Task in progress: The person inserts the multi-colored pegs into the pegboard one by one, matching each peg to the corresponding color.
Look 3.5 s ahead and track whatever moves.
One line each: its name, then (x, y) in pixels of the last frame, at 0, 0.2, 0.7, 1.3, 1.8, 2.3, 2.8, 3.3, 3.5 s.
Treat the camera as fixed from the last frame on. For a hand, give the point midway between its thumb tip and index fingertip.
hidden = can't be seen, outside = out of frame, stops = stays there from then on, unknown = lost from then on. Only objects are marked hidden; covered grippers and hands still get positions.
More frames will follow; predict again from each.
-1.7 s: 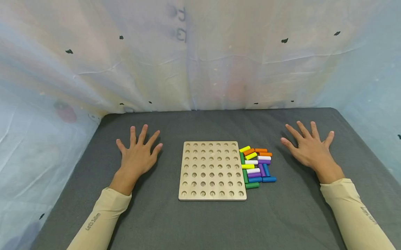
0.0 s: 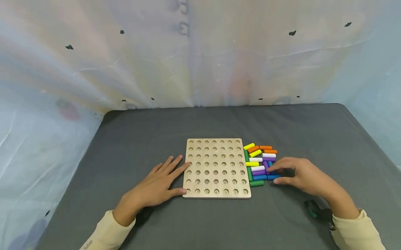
orange peg: (266, 147) (266, 147) (266, 147) (263, 145) (262, 141) (261, 146) (254, 147) (240, 144) (230, 141)
right hand: (268, 177) (269, 167) (263, 149) (260, 146) (260, 144) (258, 149) (251, 150) (236, 147) (228, 146)

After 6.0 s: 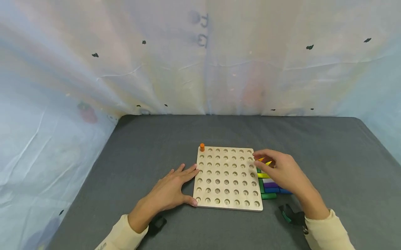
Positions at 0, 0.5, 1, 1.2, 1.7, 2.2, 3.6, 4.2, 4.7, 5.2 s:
orange peg: hidden (282, 163) (281, 163) (283, 164) (285, 164) (286, 165) (286, 159) (284, 158) (282, 156) (263, 146)

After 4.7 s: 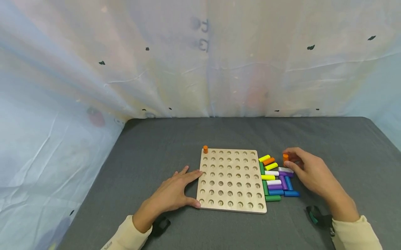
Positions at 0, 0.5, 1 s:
orange peg: (286, 158) (266, 148) (233, 146)
right hand: (282, 159) (263, 149) (229, 149)

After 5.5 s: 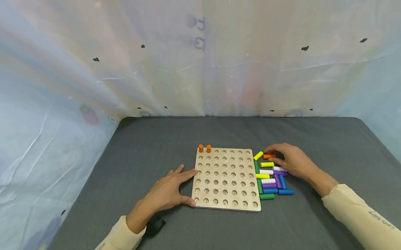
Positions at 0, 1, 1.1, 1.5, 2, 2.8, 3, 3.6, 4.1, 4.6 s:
orange peg: (269, 156) (270, 151) (270, 150) (269, 150) (268, 143) (233, 142) (228, 140) (216, 145) stops
right hand: (265, 157) (267, 152) (266, 152) (266, 152) (263, 146) (229, 144) (223, 143) (212, 146) stops

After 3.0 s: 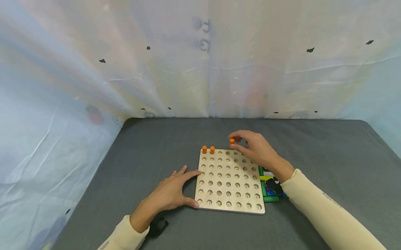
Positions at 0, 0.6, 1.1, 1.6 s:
orange peg: (232, 142) (219, 146) stops
right hand: (227, 144) (215, 148) stops

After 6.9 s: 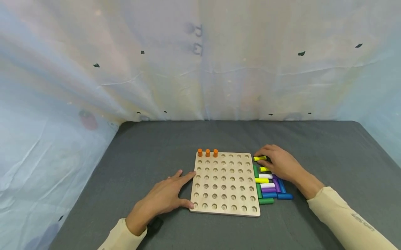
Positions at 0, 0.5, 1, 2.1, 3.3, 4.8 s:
yellow peg: (260, 158) (260, 156) (259, 154) (240, 152) (231, 158) (199, 157)
right hand: (255, 160) (256, 157) (256, 156) (237, 153) (227, 160) (195, 157)

